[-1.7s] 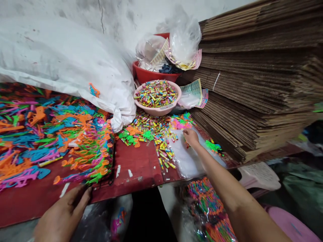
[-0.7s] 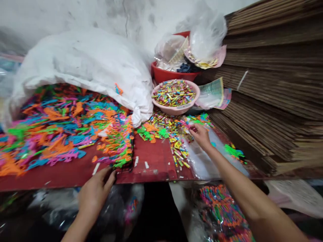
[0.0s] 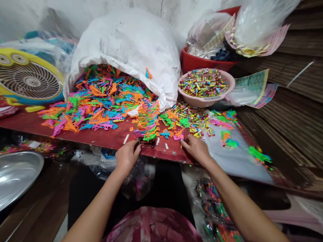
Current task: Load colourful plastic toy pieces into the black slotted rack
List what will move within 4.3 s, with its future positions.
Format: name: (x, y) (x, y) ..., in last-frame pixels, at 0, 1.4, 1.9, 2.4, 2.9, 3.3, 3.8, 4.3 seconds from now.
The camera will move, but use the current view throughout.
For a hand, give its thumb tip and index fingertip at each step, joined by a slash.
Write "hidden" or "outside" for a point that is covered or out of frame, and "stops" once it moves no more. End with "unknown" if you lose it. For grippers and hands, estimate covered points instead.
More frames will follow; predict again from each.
small bunch of pink, orange and blue toy pieces: (179, 135) (170, 143) (162, 144) (157, 141) hidden hidden hidden hidden
left hand: (139, 145)/(137, 142) (139, 145)/(139, 143) (139, 145)/(140, 144) (139, 145)/(140, 144) (138, 145)/(138, 142) (153, 141)/(152, 137) (154, 138)/(152, 136) (132, 142)/(132, 138)
right hand: (182, 141)/(185, 143) (167, 147)/(164, 143) (158, 146)/(156, 144) (153, 145)/(155, 145) stops

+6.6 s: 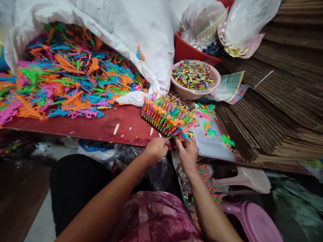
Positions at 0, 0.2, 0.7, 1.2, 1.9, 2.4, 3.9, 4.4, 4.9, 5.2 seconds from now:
black slotted rack with toy pieces: (166, 119) (165, 119) (165, 119) (164, 118) (165, 119) (165, 118) (138, 113) (129, 109) (130, 110) (133, 110)
orange and green toy piece: (207, 126) (207, 126) (207, 126) (207, 126) (207, 126) (207, 126) (207, 126) (205, 124) (203, 120) (193, 119)
left hand: (165, 147)/(169, 139) (165, 147)/(170, 140) (165, 146)/(170, 141) (165, 147)/(169, 139) (165, 146)/(170, 141) (165, 146)/(168, 139) (130, 134)/(123, 133) (112, 123)/(112, 122) (110, 127)/(107, 126) (121, 130)/(114, 129)

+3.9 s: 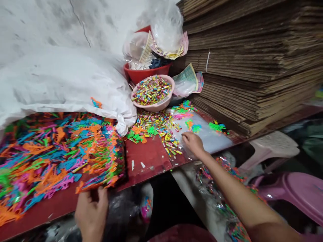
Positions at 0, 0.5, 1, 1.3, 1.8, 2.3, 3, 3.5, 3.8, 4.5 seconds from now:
black slotted rack with toy pieces: (107, 158) (102, 156) (104, 156) (103, 157) (102, 159) (102, 162) (104, 159) (92, 168) (84, 168) (82, 167)
orange and green toy piece: (189, 124) (186, 123) (181, 123) (169, 128) (165, 130) stops
left hand: (103, 186)/(99, 187) (84, 184)/(87, 181) (84, 189)/(84, 187) (94, 187)/(90, 188) (99, 185)/(99, 187) (99, 188)/(96, 192) (110, 181)/(103, 185) (85, 197)/(82, 201) (72, 201)/(70, 206) (71, 201)/(72, 200)
right hand: (184, 137)/(181, 138) (188, 126)/(189, 124) (181, 126)/(182, 126) (167, 131)/(170, 131) (180, 127)/(178, 125) (204, 128)/(201, 128) (179, 129)/(177, 127) (127, 152)/(122, 155) (116, 157)/(112, 160) (107, 161)/(107, 160)

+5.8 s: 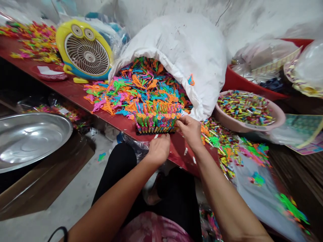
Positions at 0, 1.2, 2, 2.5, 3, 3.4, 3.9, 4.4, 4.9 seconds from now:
black slotted rack with toy pieces: (157, 120) (159, 119) (158, 120) (158, 119) (157, 119) (157, 119) (157, 120) (160, 115) (170, 119)
left hand: (167, 141)/(168, 136) (167, 140)/(167, 135) (165, 141)/(167, 134) (165, 141)/(167, 134) (166, 140)/(167, 135) (166, 141)/(167, 134) (166, 141)/(167, 136) (179, 121)/(178, 116) (182, 117)/(175, 114)
right hand: (178, 121)/(176, 122) (173, 132)/(171, 131) (184, 128)/(184, 118) (183, 123)/(180, 114) (178, 124)/(175, 122) (176, 126)/(173, 125) (175, 127)/(173, 128) (175, 128)/(171, 125) (178, 134)/(174, 130)

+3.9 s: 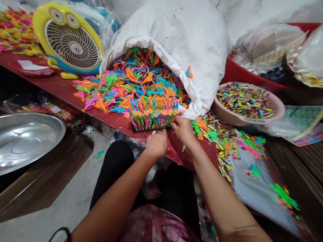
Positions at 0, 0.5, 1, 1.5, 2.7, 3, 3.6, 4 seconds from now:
black slotted rack with toy pieces: (153, 116) (156, 112) (166, 115) (165, 116) (162, 125) (160, 124) (162, 123) (163, 124)
left hand: (163, 138)/(164, 132) (176, 118)/(174, 112) (179, 112)/(172, 110) (176, 111)/(170, 111) (172, 149)/(172, 146) (170, 141)/(168, 140) (172, 142)/(170, 139) (173, 142)/(171, 137)
right hand: (172, 123)/(170, 124) (172, 124)/(168, 121) (175, 131)/(171, 126) (172, 130)/(169, 123) (174, 142)/(175, 145) stops

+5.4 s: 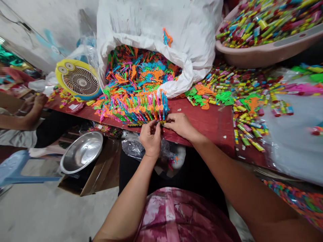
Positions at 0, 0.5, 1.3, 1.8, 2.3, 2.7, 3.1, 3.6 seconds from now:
left hand: (158, 124)/(156, 121) (154, 126)/(153, 121) (155, 122)/(154, 121) (155, 123)/(154, 120) (159, 126)/(156, 126) (157, 127)/(157, 127) (157, 125)/(157, 125) (145, 128)/(144, 127)
right hand: (165, 125)/(167, 126) (165, 125)/(166, 126) (165, 125)/(166, 126) (165, 125)/(166, 126) (165, 125)/(166, 126) (165, 125)/(167, 127) (165, 125)/(166, 126) (181, 116)/(180, 114)

